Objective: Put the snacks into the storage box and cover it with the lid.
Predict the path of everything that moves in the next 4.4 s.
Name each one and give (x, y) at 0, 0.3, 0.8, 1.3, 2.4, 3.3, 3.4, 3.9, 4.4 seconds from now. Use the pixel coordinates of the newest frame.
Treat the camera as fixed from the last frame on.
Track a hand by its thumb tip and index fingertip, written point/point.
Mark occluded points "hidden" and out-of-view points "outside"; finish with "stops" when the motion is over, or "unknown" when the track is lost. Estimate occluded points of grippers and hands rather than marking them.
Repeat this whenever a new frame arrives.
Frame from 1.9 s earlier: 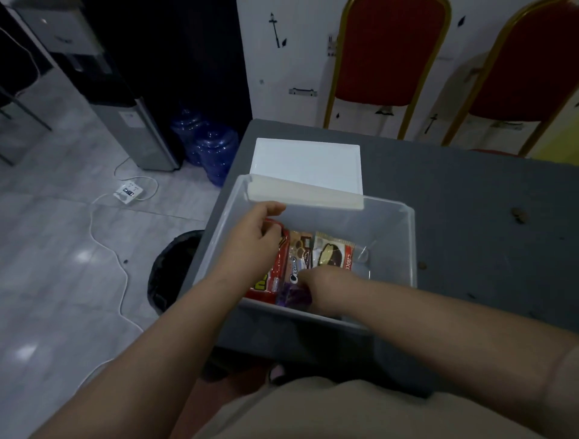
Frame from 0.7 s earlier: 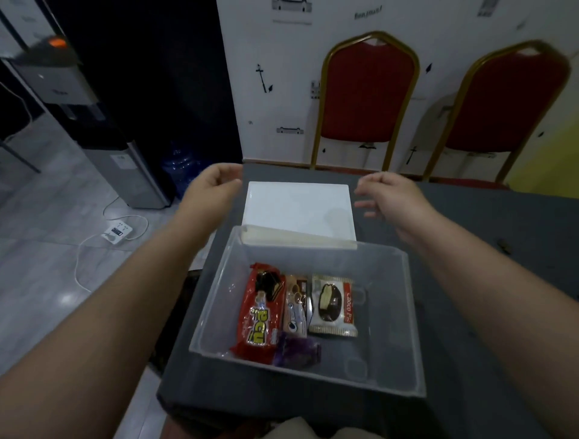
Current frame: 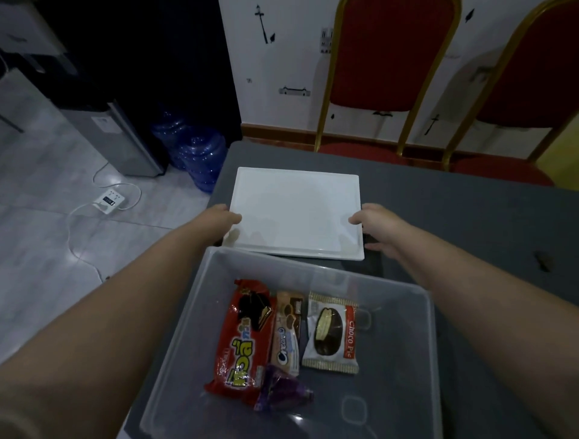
white plastic lid: (296, 212) (297, 217) (316, 166) (310, 326) (303, 371) (306, 352) (306, 349) (305, 359) (306, 380)
clear plastic storage box: (303, 353) (303, 353) (303, 353) (303, 353) hidden hidden hidden hidden outside
left hand: (236, 220)/(235, 219) (217, 238)/(236, 226) (215, 190)/(227, 167) (196, 274)/(208, 240) (195, 305)/(193, 268) (217, 232)/(235, 241) (217, 230)/(234, 236) (214, 272)/(221, 291) (179, 394)/(209, 338)
right hand: (349, 220)/(354, 210) (357, 234)/(351, 223) (431, 183)/(410, 184) (430, 322)/(441, 315) (423, 360)/(423, 331) (415, 276)/(398, 290) (414, 277)/(399, 286) (423, 311)/(421, 286) (420, 430)/(411, 360)

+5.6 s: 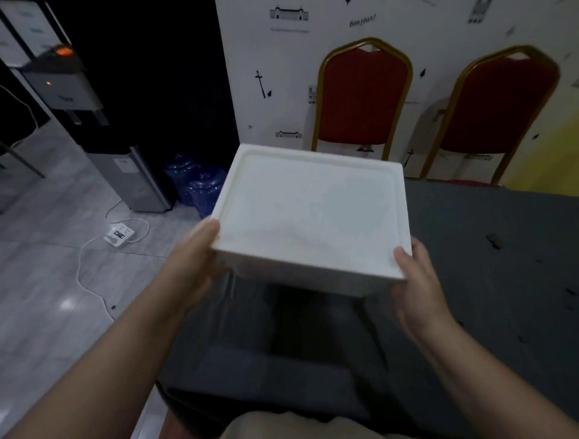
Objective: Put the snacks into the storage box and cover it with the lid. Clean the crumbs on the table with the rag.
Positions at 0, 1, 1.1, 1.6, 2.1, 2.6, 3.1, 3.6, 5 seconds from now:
white plastic lid: (315, 206) (312, 153) (312, 153) (311, 152) (309, 142) stops
clear plastic storage box: (308, 272) (308, 198) (308, 198) (306, 197) (299, 185) stops
left hand: (222, 222)/(235, 221) (248, 152)/(255, 156) (248, 152)/(254, 156) (251, 153)/(255, 160) (306, 190)/(303, 204) (533, 267)/(506, 239) outside outside outside
right hand: (392, 246)/(392, 236) (368, 163)/(364, 163) (367, 162)/(364, 162) (368, 161)/(365, 162) (408, 186)/(406, 186) outside outside outside outside

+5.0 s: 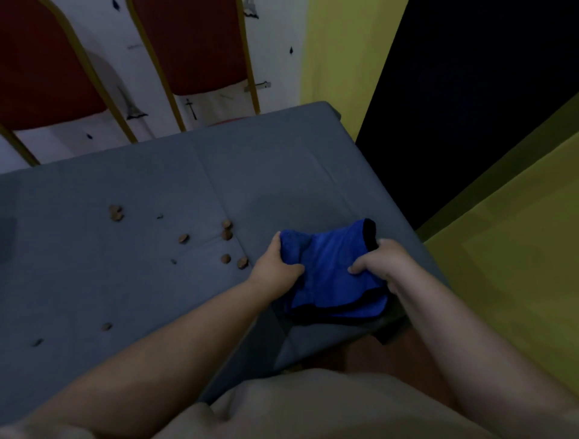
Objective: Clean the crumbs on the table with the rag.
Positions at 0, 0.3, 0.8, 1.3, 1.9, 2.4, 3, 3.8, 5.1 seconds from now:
blue rag with black trim: (332, 272) (319, 261) (315, 248) (319, 200) (241, 185) (151, 247) (102, 251) (45, 258) (235, 242)
brown crumbs: (215, 241) (215, 241) (215, 241) (215, 241) (215, 241) (179, 270) (112, 275) (44, 294) (115, 297)
left hand: (303, 264)/(286, 228) (316, 264)/(301, 253) (308, 253)/(305, 249) (196, 252)/(191, 240) (92, 291)/(87, 276) (51, 289)/(49, 275) outside outside (37, 306)/(41, 287)
right hand: (348, 273)/(358, 252) (335, 251)/(343, 236) (315, 271)/(328, 222) (317, 208)/(325, 181) (235, 193)/(238, 177) (154, 251)/(138, 226) (95, 256)/(93, 231) (46, 263)/(38, 235) (224, 256)/(237, 228)

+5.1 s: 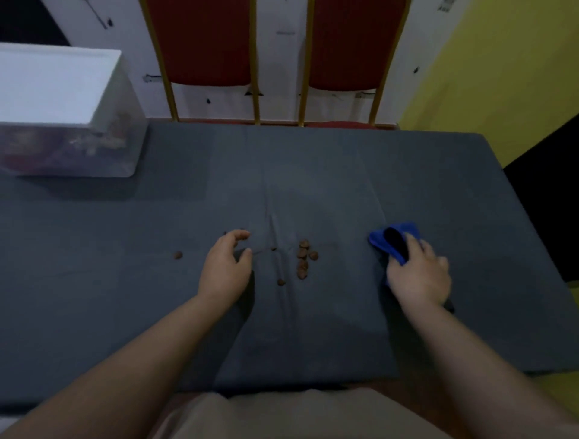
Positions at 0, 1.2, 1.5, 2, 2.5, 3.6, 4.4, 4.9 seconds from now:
blue rag with black trim: (394, 243) (232, 254) (196, 243) (221, 227) (229, 192) (152, 245) (117, 256) (68, 228)
brown crumbs: (304, 259) (214, 269) (154, 274) (146, 264) (146, 264) (120, 272) (88, 281) (22, 272)
left hand: (247, 246)/(247, 231) (122, 265)/(126, 246) (87, 259)/(95, 237) (100, 257)/(107, 238) (103, 246)/(110, 228) (30, 249)/(42, 229) outside/(1, 246) outside
right hand: (397, 254)/(411, 233) (229, 262)/(245, 241) (196, 245)/(209, 227) (223, 236)/(237, 213) (235, 201)/(237, 176) (153, 256)/(171, 229) (105, 266)/(138, 249) (60, 241)/(88, 217)

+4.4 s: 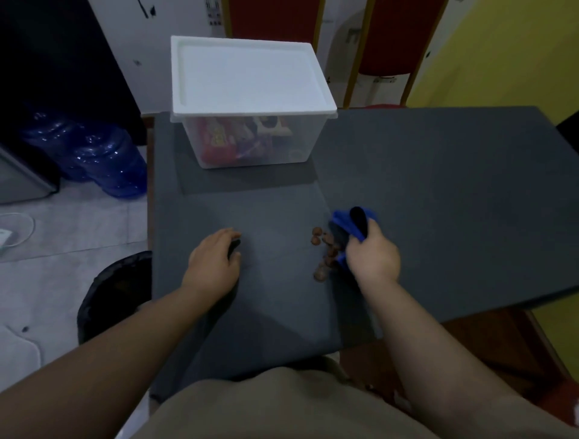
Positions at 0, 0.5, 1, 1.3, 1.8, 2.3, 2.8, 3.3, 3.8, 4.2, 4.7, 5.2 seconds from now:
blue rag with black trim: (353, 226) (320, 206) (270, 210) (246, 216) (349, 223) (345, 227) (259, 237) (225, 225) (193, 229) (254, 223) (231, 244) (133, 243)
brown crumbs: (326, 253) (270, 252) (273, 253) (255, 261) (254, 261) (254, 261) (242, 259) (202, 259) (201, 267) (199, 272) (199, 272) hidden
left hand: (235, 251)/(236, 233) (212, 252)/(211, 234) (202, 263)/(204, 242) (198, 260)/(200, 236) (197, 262)/(195, 235) (192, 265)/(190, 236) (168, 271)/(170, 237) (148, 259)/(148, 228) (104, 256)/(101, 230) (123, 261)/(126, 235) (97, 271)/(101, 245) (91, 270)/(93, 246)
right hand: (355, 235)/(366, 219) (326, 216)/(333, 194) (281, 219)/(281, 193) (263, 222)/(255, 194) (352, 233)/(364, 208) (342, 239)/(357, 216) (253, 248)/(275, 226) (226, 238)/(239, 211) (207, 246)/(199, 217) (258, 235)/(266, 209) (224, 252)/(249, 228) (124, 250)/(153, 222)

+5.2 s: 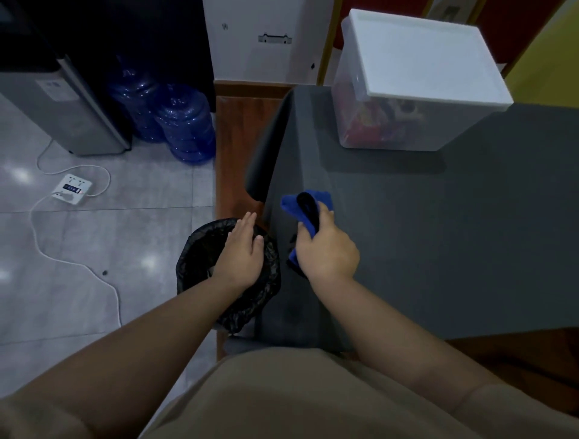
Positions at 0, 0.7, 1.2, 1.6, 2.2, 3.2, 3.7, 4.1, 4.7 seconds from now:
blue rag with black trim: (307, 214) (397, 220) (305, 225) (459, 272) (364, 269) (359, 293) (389, 202) (464, 214) (392, 259)
left hand: (259, 233)/(253, 211) (280, 225)/(275, 203) (273, 222)/(268, 205) (311, 241)/(306, 220) (294, 244)/(289, 224) (314, 231)/(304, 212) (323, 222)/(310, 204) (315, 224)/(302, 209) (306, 241)/(320, 234)
right hand: (303, 220)/(323, 196) (397, 226)/(412, 209) (309, 231)/(319, 209) (460, 287)/(482, 269) (351, 283)/(375, 254) (372, 325)/(357, 280) (391, 216)/(391, 184) (474, 232)/(465, 201) (413, 282)/(388, 251)

